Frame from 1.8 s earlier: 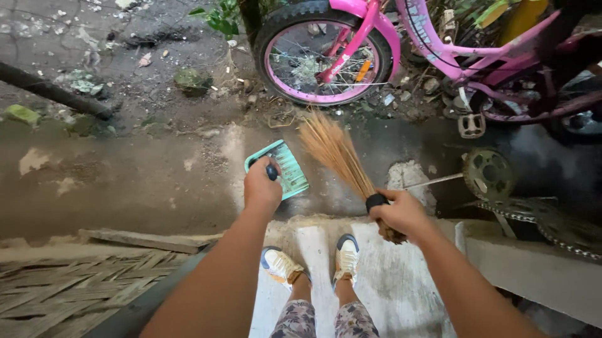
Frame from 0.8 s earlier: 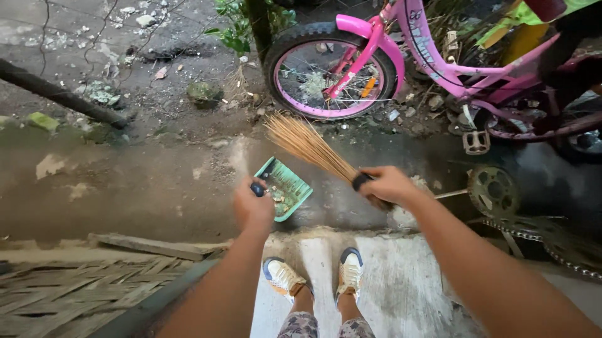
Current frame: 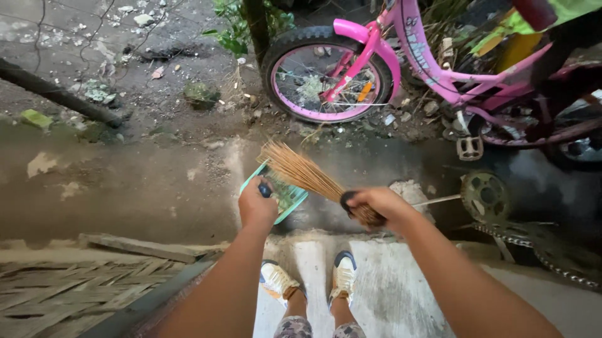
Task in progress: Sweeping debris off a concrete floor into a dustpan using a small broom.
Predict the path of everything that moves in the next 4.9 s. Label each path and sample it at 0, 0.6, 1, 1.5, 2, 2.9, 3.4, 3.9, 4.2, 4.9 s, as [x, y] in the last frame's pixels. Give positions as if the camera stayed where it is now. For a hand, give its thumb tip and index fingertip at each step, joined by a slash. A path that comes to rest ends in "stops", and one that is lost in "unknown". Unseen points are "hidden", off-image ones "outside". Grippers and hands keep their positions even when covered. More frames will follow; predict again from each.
small straw broom with black band: [318, 181] [360, 186] [402, 176] [383, 176] [348, 181] [402, 224] [422, 268] [430, 274] [474, 290] outside
teal dustpan with long black handle: [276, 192] [271, 190] [270, 188] [273, 188] [275, 192] [288, 195] [323, 209] [373, 218] [415, 227] [489, 255]
left hand: [269, 201]/[269, 190] [277, 201]/[282, 193] [272, 205]/[278, 195] [277, 207]/[280, 196] [259, 197]/[264, 191] [278, 188]/[283, 183] [320, 205]/[328, 199] [378, 219]/[386, 218] [404, 224]/[411, 224] [482, 233]/[492, 231]
right hand: [351, 202]/[348, 200] [423, 228]/[414, 202] [407, 196]/[412, 203] [392, 218]/[403, 208] [396, 219]/[391, 213] [397, 261]/[398, 258] [454, 320]/[449, 304] [465, 328]/[452, 298] [475, 322]/[467, 311] outside

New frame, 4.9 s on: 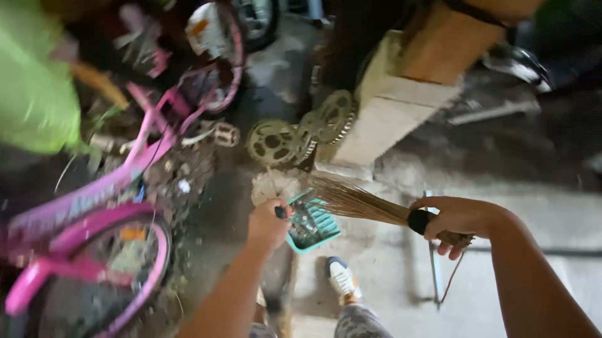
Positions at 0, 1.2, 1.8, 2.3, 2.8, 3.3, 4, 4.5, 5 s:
small straw broom with black band: [381, 209] [477, 184] [483, 197] [457, 246] [377, 256] [390, 304] outside outside outside
teal dustpan with long black handle: [308, 223] [365, 190] [377, 193] [371, 197] [342, 203] [360, 252] [334, 288] [322, 286] [323, 285]
left hand: [287, 222]/[286, 212] [376, 208]/[378, 199] [385, 193]/[394, 191] [371, 198]/[377, 198] [343, 214]/[351, 216] [349, 239]/[358, 237] [335, 274]/[340, 279] [334, 281]/[343, 288] [332, 291]/[337, 300]
right hand: [422, 236]/[411, 212] [471, 199]/[475, 203] [497, 219]/[497, 225] [492, 289]/[483, 269] [387, 316]/[393, 293] outside outside outside outside

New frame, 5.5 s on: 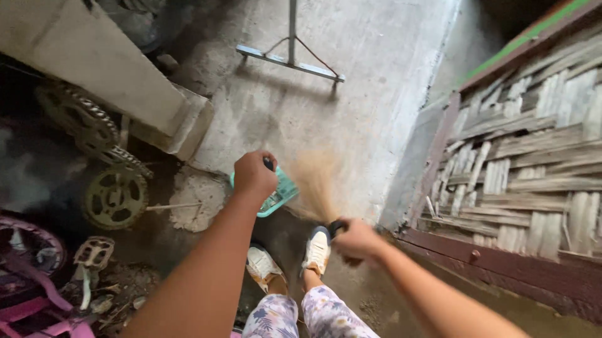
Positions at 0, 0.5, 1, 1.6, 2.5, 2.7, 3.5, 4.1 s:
small straw broom with black band: [325, 202] [387, 202] [336, 193] [300, 238] [313, 199] [334, 193] [323, 306] [340, 308]
teal dustpan with long black handle: [267, 187] [262, 191] [260, 195] [235, 195] [238, 214] [245, 240] [260, 323] [264, 330]
left hand: [268, 169]/[273, 166] [265, 171]/[265, 167] [249, 184]/[255, 179] [247, 193]/[255, 192] [223, 209]/[233, 203] [222, 235]/[224, 231] [265, 315]/[268, 308] [278, 328]/[283, 321]
right hand: [334, 244]/[327, 234] [378, 241]/[378, 231] [377, 263]/[375, 221] [287, 284]/[290, 263] [360, 251]/[348, 217] [374, 240]/[365, 201] [369, 329]/[347, 300] outside/[382, 308]

